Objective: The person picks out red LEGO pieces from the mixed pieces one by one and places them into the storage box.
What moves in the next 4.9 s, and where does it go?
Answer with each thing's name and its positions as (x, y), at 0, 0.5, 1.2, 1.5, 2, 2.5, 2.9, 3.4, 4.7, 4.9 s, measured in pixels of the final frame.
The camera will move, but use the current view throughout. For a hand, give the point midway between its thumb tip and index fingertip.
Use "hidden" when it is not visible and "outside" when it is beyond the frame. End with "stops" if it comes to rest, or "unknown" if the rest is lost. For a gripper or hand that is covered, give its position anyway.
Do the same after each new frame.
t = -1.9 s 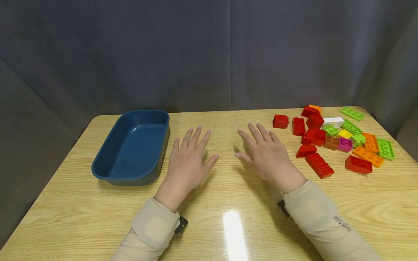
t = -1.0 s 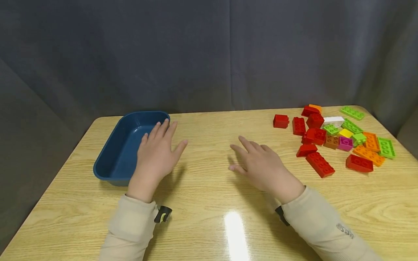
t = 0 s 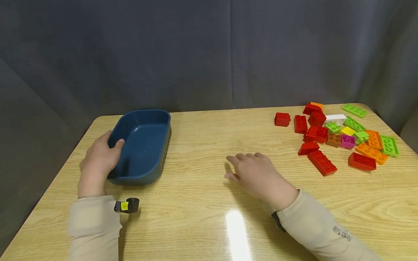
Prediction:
blue plastic storage box: (137, 147) (139, 147) (164, 145) (176, 146) (179, 146) (191, 143) (200, 143) (215, 144) (226, 145) (226, 145)
left hand: (123, 133) (119, 137) (141, 137) (152, 136) (157, 136) (168, 136) (175, 137) (188, 139) (198, 141) (198, 140)
right hand: (227, 166) (228, 165) (231, 161) (235, 157) (245, 148) (256, 138) (268, 130) (281, 123) (314, 149) (317, 154)

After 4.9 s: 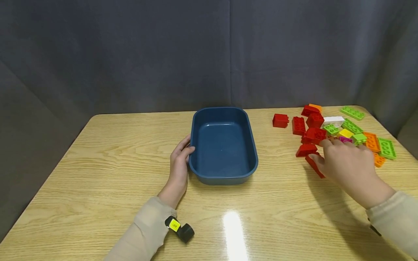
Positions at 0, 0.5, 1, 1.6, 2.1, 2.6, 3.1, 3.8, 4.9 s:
long red LEGO brick: (315, 167) (315, 160) (313, 159) (313, 155) (301, 143) (268, 143) (249, 135) (231, 147) (230, 154)
right hand: (315, 156) (314, 165) (313, 162) (314, 158) (300, 145) (265, 143) (248, 137) (230, 148) (230, 149)

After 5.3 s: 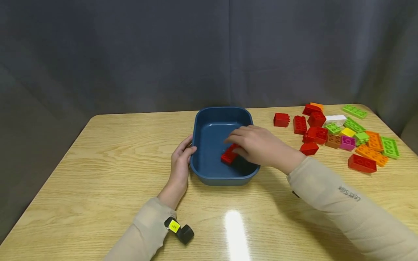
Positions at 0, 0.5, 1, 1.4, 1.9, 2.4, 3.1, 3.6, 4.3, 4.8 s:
sloped red LEGO brick: (309, 149) (309, 149) (309, 149) (309, 149) (309, 149) (308, 148) (308, 148) (307, 149) (305, 146) (299, 140)
right hand: (229, 147) (244, 148) (267, 148) (283, 150) (298, 149) (302, 149) (299, 150) (299, 151) (298, 148) (294, 141)

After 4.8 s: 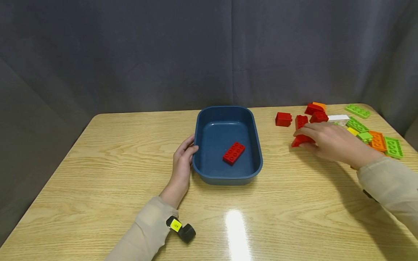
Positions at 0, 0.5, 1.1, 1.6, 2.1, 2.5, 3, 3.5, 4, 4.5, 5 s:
sloped red LEGO brick: (302, 140) (289, 133) (271, 123) (258, 121) (245, 125) (240, 130) (238, 132) (239, 136) (240, 133) stops
right hand: (296, 141) (283, 135) (266, 125) (255, 124) (242, 127) (237, 133) (236, 134) (236, 135) (237, 134) (250, 121) (266, 120)

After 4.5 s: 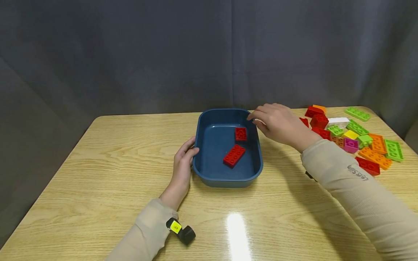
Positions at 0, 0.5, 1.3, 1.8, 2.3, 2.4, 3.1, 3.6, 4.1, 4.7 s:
square red LEGO brick: (285, 121) (285, 121) (285, 121) (282, 122) (281, 122) (281, 123) (279, 124) (279, 123) (281, 113) (271, 115)
right hand: (250, 123) (266, 122) (281, 123) (279, 124) (278, 124) (277, 125) (276, 125) (275, 124) (274, 115) (263, 115)

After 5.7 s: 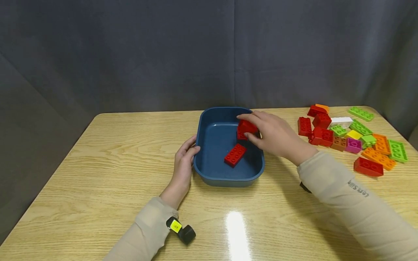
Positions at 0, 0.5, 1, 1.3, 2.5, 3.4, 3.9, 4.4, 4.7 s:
square red LEGO brick: (248, 127) (241, 134) (239, 137) (238, 142) stops
right hand: (241, 128) (236, 136) (235, 139) (236, 139) (256, 125) (286, 121) (299, 125) (304, 132) (304, 135)

